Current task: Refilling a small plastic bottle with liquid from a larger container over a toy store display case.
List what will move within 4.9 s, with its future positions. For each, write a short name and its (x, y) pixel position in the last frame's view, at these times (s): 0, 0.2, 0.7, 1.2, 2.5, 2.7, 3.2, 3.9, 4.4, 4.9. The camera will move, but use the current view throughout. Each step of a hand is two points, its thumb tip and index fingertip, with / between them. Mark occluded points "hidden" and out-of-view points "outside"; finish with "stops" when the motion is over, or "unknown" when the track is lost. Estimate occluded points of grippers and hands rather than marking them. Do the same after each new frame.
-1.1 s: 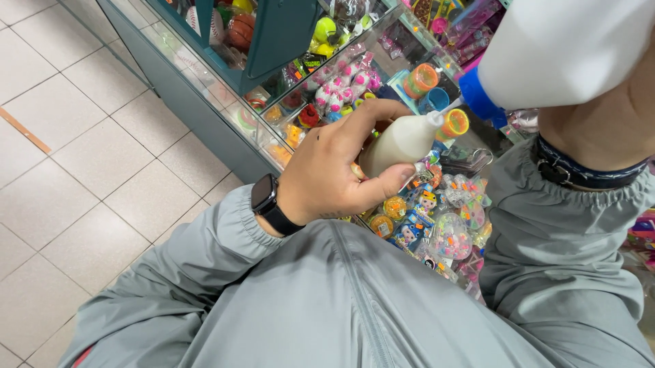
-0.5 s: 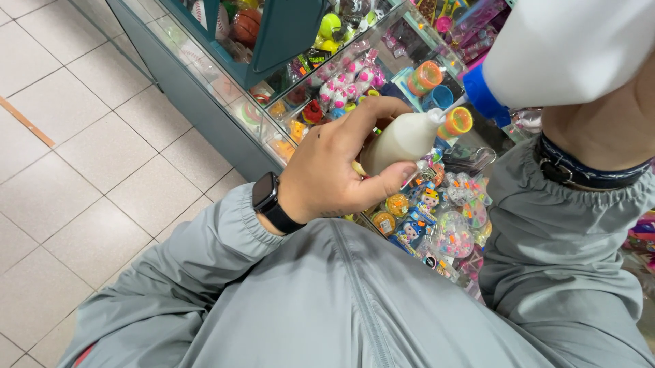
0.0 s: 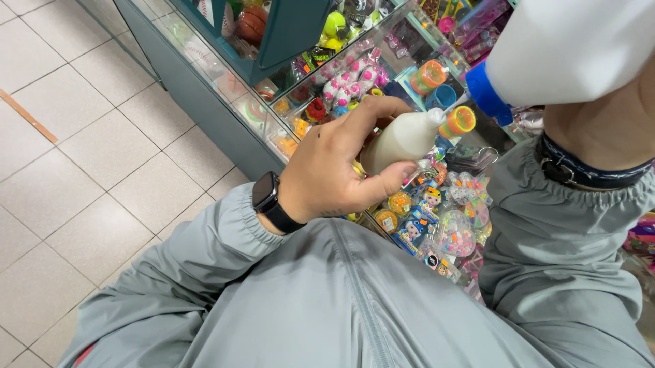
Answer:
small translucent plastic bottle: (402, 140) (399, 142) (396, 142) (396, 139) (388, 142) (389, 140) (392, 139) (332, 129) (331, 123) (350, 134)
large white bottle with blue flip cap: (568, 45) (566, 46) (562, 45) (556, 49) (503, 63) (503, 62) (556, 69) (454, 84) (445, 133) (456, 161)
left hand: (409, 166)/(404, 118) (407, 169)/(402, 118) (404, 167)/(399, 116) (404, 165)/(401, 116) (398, 167)/(397, 113) (396, 166)/(397, 113) (404, 164)/(392, 113) (349, 143)/(340, 119) (340, 134)/(333, 107) (355, 148)/(344, 122)
right hand: (644, 63)/(574, 33) (632, 73)/(568, 39) (636, 62)/(561, 31) (626, 55)/(560, 33) (612, 31)/outside (598, 37)/outside (629, 69)/(599, 17) (490, 67)/(429, 68) (467, 124)/(437, 125) (477, 146)/(444, 154)

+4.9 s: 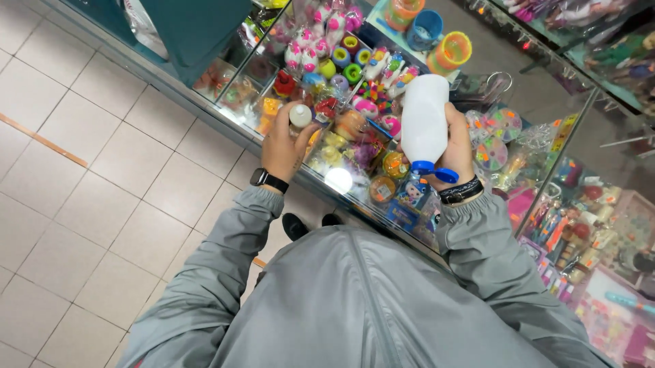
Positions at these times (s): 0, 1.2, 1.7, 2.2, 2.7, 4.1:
small translucent plastic bottle: (300, 118) (316, 119) stops
large white bottle with blue flip cap: (425, 121) (409, 143) (445, 154) (434, 161) (371, 189) (376, 280)
left hand: (317, 126)/(299, 100) (424, 207)/(375, 157) (434, 214)/(416, 172) (409, 211)/(400, 181) (384, 229)/(358, 168) (393, 227)/(387, 236)
right hand: (445, 99)/(412, 114) (402, 135)/(397, 127) (450, 136)/(429, 131) (429, 170)/(425, 144) (379, 216)/(375, 165) (388, 230)/(387, 224)

